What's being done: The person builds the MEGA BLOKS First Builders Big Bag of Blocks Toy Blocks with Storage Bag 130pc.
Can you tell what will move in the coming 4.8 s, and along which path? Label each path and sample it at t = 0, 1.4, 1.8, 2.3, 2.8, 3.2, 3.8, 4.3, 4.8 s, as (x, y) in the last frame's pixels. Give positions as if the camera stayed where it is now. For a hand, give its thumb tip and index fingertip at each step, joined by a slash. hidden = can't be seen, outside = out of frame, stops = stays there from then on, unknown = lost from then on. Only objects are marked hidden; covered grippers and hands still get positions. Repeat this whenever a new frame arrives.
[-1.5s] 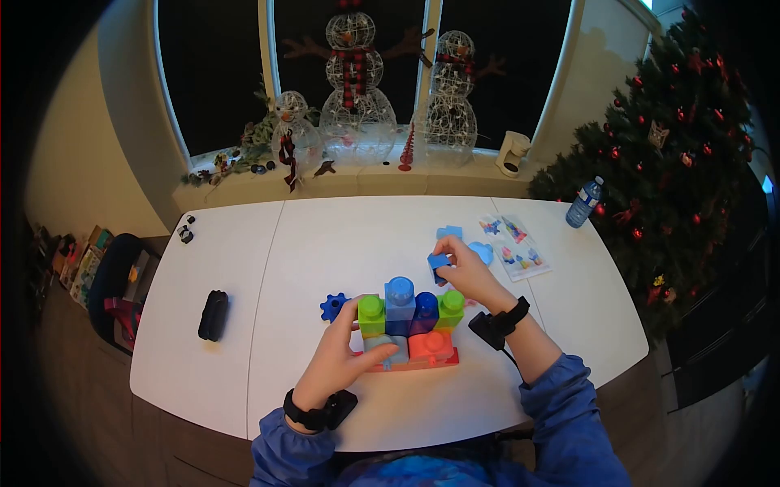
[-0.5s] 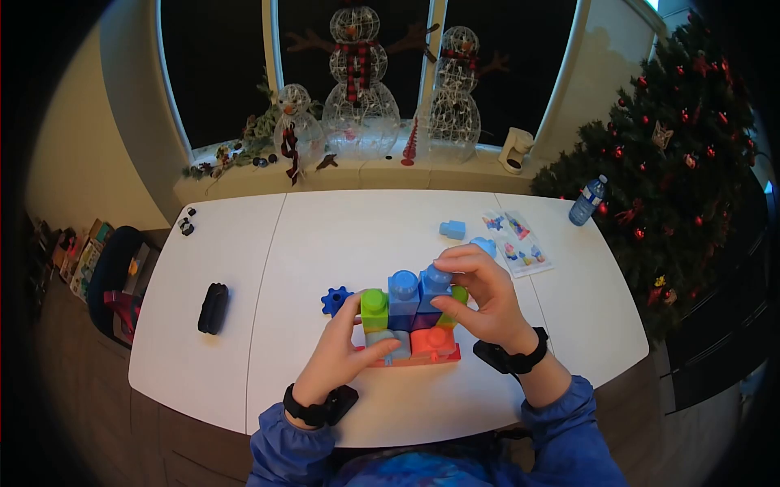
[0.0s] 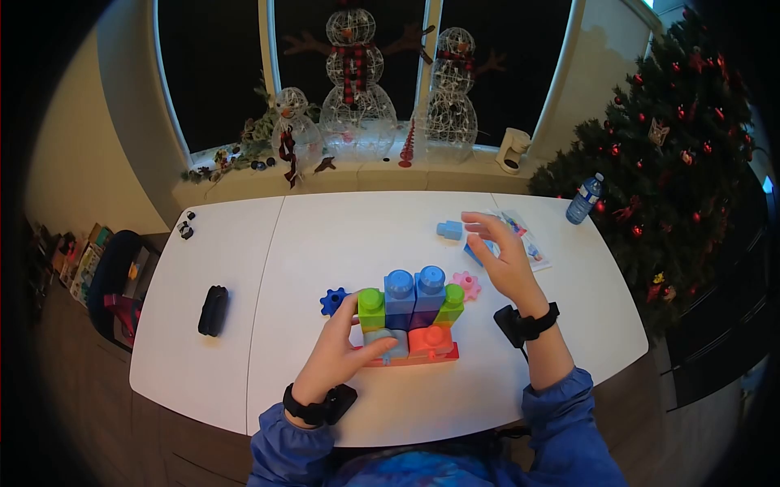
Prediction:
toy block structure on red base: (408, 336) (409, 336) (408, 336) (410, 336) (408, 337) (408, 337) (409, 336) (409, 332) (405, 305)
medium blue single-stud block: (429, 290) (429, 290) (429, 290) (429, 290) (429, 290) (429, 290) (429, 290) (429, 298) (424, 264)
wide light blue curved block: (477, 252) (414, 274) (414, 276) (415, 278) (415, 278) (415, 278) (415, 278) (417, 270) (414, 237)
light blue single-stud block: (450, 230) (450, 230) (450, 230) (444, 228) (430, 199) (423, 237) (426, 242) (424, 231) (418, 197)
left hand: (393, 341)/(376, 298) (394, 343)/(375, 295) (395, 342)/(376, 295) (393, 343)/(374, 296) (392, 344)/(377, 296) (394, 343)/(376, 295) (395, 343)/(375, 293) (390, 342)/(362, 286) (356, 295)/(342, 255)
right hand: (466, 240)/(462, 222) (419, 285)/(414, 242) (426, 283)/(417, 244) (447, 232)/(438, 220) (436, 206)/(434, 172) (431, 262)/(422, 223) (434, 269)/(427, 224) (451, 302)/(450, 276) (441, 270)/(441, 246)

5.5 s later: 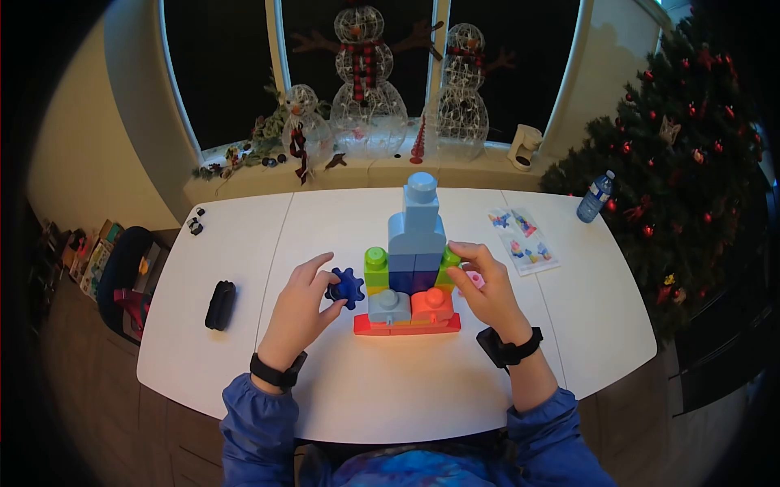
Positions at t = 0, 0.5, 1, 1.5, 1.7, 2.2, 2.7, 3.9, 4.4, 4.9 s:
dark blue toy gear: (345, 289) (390, 332) (387, 325) (390, 324) (391, 319) stops
pink toy gear: (473, 280) (473, 280) (473, 280) (473, 280) (473, 280) (470, 284) (464, 329) (429, 319) stops
left hand: (338, 296)/(332, 280) (389, 357)/(377, 335) (384, 345)/(360, 279) (390, 342)/(372, 263) (392, 339)/(373, 262) (397, 295)/(394, 258) (406, 285)/(405, 272) (404, 286)/(405, 273) (391, 339)/(365, 247) (391, 316)/(367, 245)
right hand: (448, 271)/(448, 246) (449, 272)/(448, 247) (449, 271)/(450, 248) (449, 272)/(449, 248) (449, 271)/(449, 247) (467, 281)/(475, 270) (469, 339)/(479, 327) (433, 331)/(445, 336) (441, 327)/(458, 253) (437, 313)/(445, 253)

